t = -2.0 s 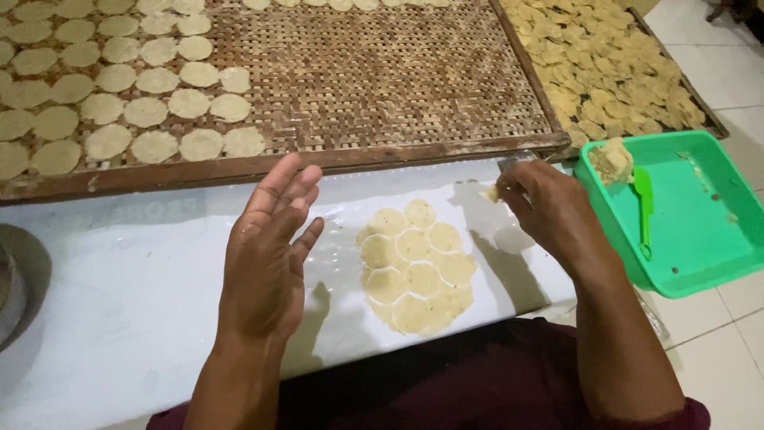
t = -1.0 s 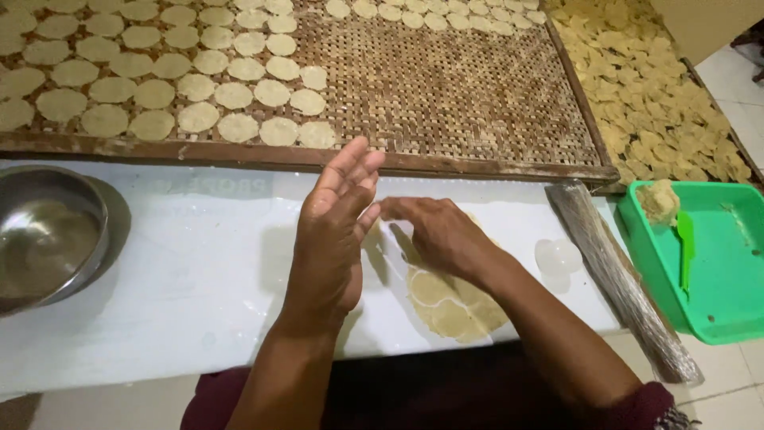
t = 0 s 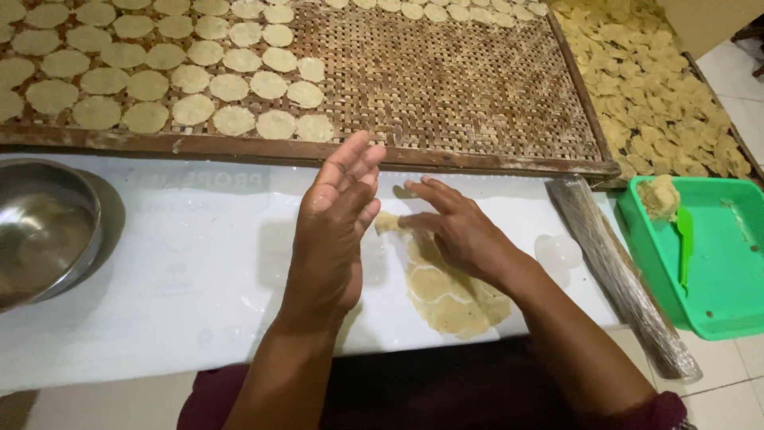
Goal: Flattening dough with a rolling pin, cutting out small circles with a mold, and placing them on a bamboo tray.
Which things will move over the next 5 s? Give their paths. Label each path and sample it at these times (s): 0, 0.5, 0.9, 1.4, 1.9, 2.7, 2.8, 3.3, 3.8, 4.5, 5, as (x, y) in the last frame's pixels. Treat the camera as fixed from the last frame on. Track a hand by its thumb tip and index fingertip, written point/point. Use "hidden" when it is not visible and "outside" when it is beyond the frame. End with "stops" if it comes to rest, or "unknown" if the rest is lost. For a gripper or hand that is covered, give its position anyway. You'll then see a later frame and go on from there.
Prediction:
left hand: (367, 180)/(362, 137) (366, 180)/(364, 136) (365, 178)/(362, 139) (372, 179)/(367, 138) (375, 181)/(369, 141) (339, 172)/(334, 129) (333, 172)/(325, 129) (362, 208)/(363, 169) (349, 225)/(355, 203) (339, 221)/(362, 184) (341, 223)/(366, 188)
right hand: (430, 231)/(403, 222) (433, 255)/(414, 255) (428, 270)/(400, 266) (437, 303)/(413, 291) (455, 338)/(421, 318) (388, 209)/(386, 204) (378, 210)/(374, 202) (381, 221)/(381, 203) (402, 212)/(365, 200) (485, 363)/(476, 321) (483, 364)/(487, 313)

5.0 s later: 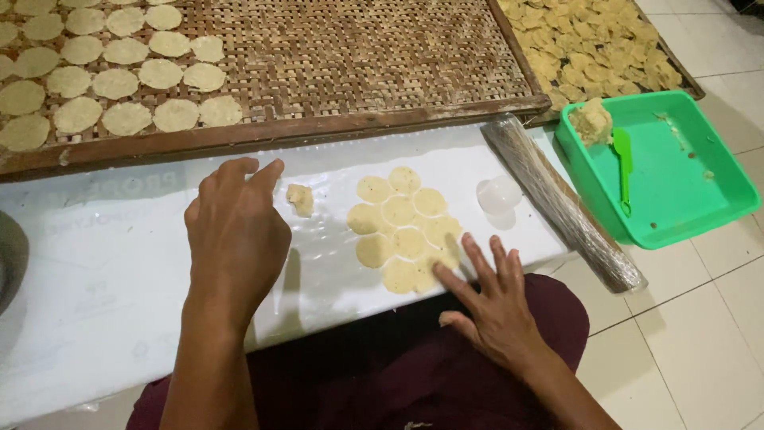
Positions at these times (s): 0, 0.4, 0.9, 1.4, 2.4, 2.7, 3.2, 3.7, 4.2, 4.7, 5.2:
flat dough trimming: (432, 270) (430, 270) (432, 268) (461, 252) (476, 213) (467, 211) (465, 211) (355, 167) hidden hidden hidden
left hand: (256, 206)/(277, 164) (260, 207)/(279, 167) (271, 204)/(281, 168) (286, 205)/(281, 165) (289, 205)/(277, 168) (282, 201)/(274, 168) (274, 201)/(265, 164) (269, 200)/(253, 166) (257, 201)/(247, 162) (265, 199)/(257, 164) (276, 200)/(260, 164)
right hand: (439, 321)/(437, 270) (430, 336)/(420, 289) (434, 297)/(437, 256) (479, 266)/(479, 249) (512, 214)/(499, 195) (487, 230)/(484, 203) (482, 212)/(483, 204) (390, 160)/(387, 148) (362, 179)/(314, 171) (429, 237)/(389, 228) (428, 238)/(399, 230)

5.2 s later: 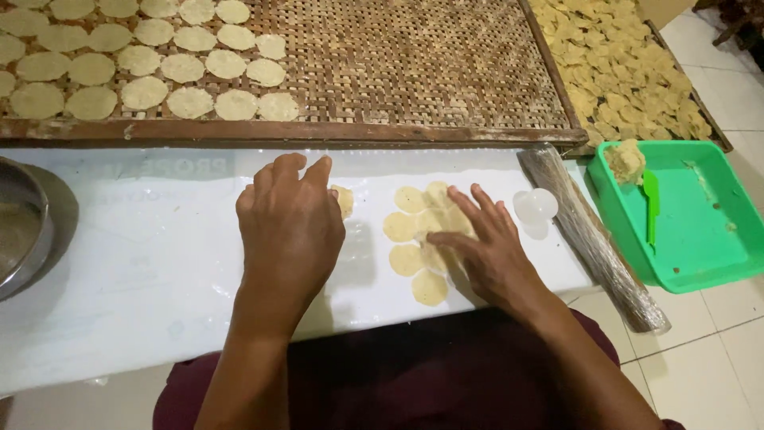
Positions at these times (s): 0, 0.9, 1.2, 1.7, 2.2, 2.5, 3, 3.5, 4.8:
left hand: (331, 195)/(322, 159) (327, 195)/(320, 160) (314, 195)/(315, 158) (314, 208)/(321, 179) (331, 206)/(334, 193) (334, 189)/(326, 175) (346, 181)/(333, 154) (325, 181)/(314, 148) (340, 192)/(327, 160)
right hand: (460, 251)/(432, 240) (458, 215)/(428, 214) (475, 186)/(429, 174) (366, 220)/(334, 190) (452, 169)/(423, 119) (509, 182)/(473, 164) (461, 213)/(435, 199) (500, 208)/(470, 199) (516, 217)/(485, 206)

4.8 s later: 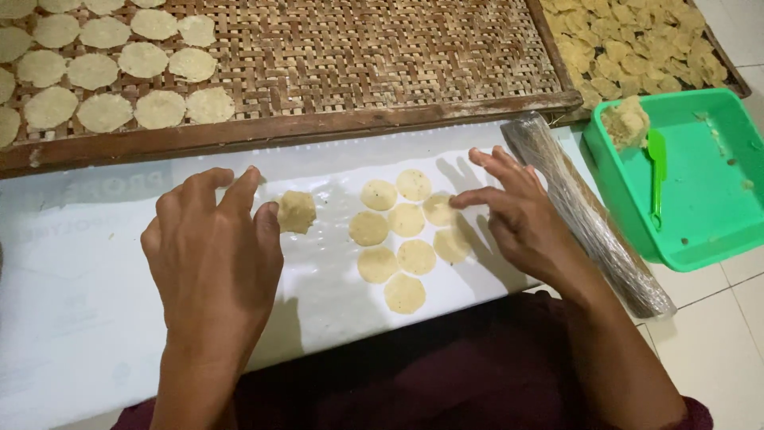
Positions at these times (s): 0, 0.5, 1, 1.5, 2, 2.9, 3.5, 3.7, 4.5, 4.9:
left hand: (272, 214)/(253, 176) (272, 213)/(258, 175) (278, 216)/(261, 177) (278, 217)/(264, 178) (280, 219)/(263, 179) (220, 218)/(192, 178) (208, 227)/(180, 186) (210, 228)/(182, 186) (206, 227)/(191, 189) (212, 230)/(190, 189)
right hand: (494, 214)/(457, 204) (524, 218)/(492, 208) (517, 218)/(486, 210) (528, 227)/(497, 219) (522, 237)/(492, 233) (360, 184)/(337, 177) (321, 214)/(285, 202) (318, 209)/(281, 203) (305, 183)/(316, 109) (323, 192)/(322, 128)

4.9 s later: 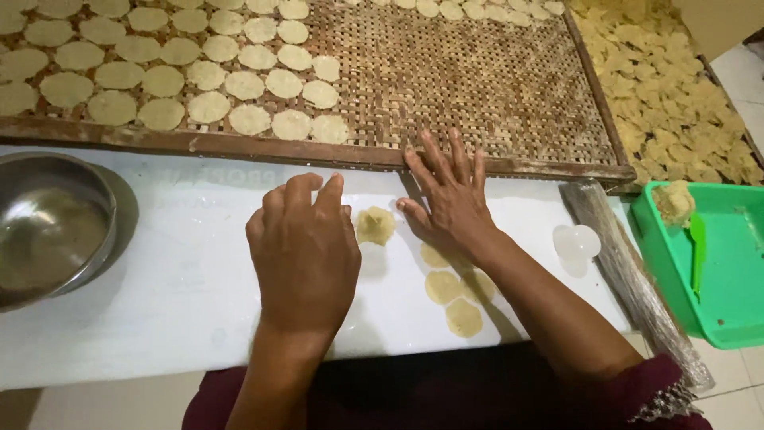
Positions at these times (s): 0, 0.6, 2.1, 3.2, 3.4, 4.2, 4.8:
right hand: (401, 206)/(410, 152) (436, 178)/(424, 161) (452, 176)/(459, 175) (466, 160)/(462, 98) (475, 172)/(471, 107) (473, 190)/(413, 160) (476, 231)/(468, 218)

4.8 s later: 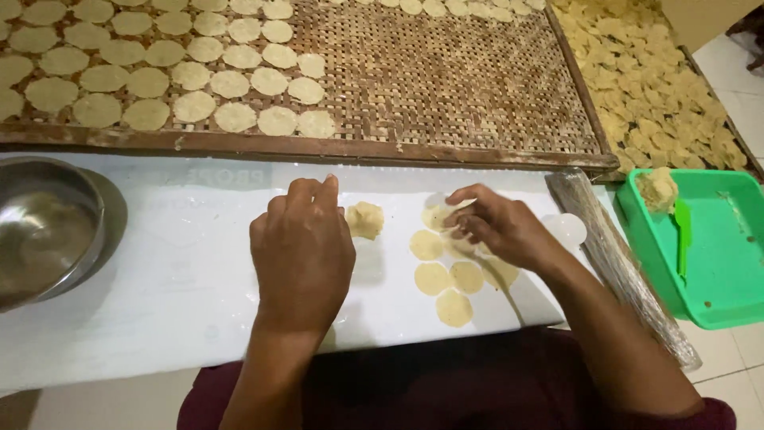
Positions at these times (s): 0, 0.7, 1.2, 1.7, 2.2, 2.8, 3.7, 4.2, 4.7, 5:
thin dough circle: (427, 245) (420, 238) (427, 241) (423, 188) (318, 39) (303, 36) (297, 32) stops
thin dough circle: (437, 217) (437, 217) (437, 217) (437, 217) (437, 217) (437, 217) (437, 217) (422, 215) (428, 212) (431, 215)
left hand: (337, 214)/(329, 180) (343, 213)/(333, 182) (345, 218)/(331, 183) (312, 221)/(303, 189) (305, 240)/(293, 197) (328, 255)/(316, 215) (304, 216)/(298, 176) (322, 222)/(318, 187) (318, 226)/(310, 192) (312, 225)/(305, 193)
right hand: (464, 220)/(456, 209) (421, 250)/(419, 231) (436, 236)/(424, 224) (444, 168)/(430, 167) (336, 6)/(332, 17) (321, 5)/(318, 20) (407, 118)/(403, 102) (420, 231)/(426, 213) (433, 215)/(423, 191) (447, 210)/(422, 188)

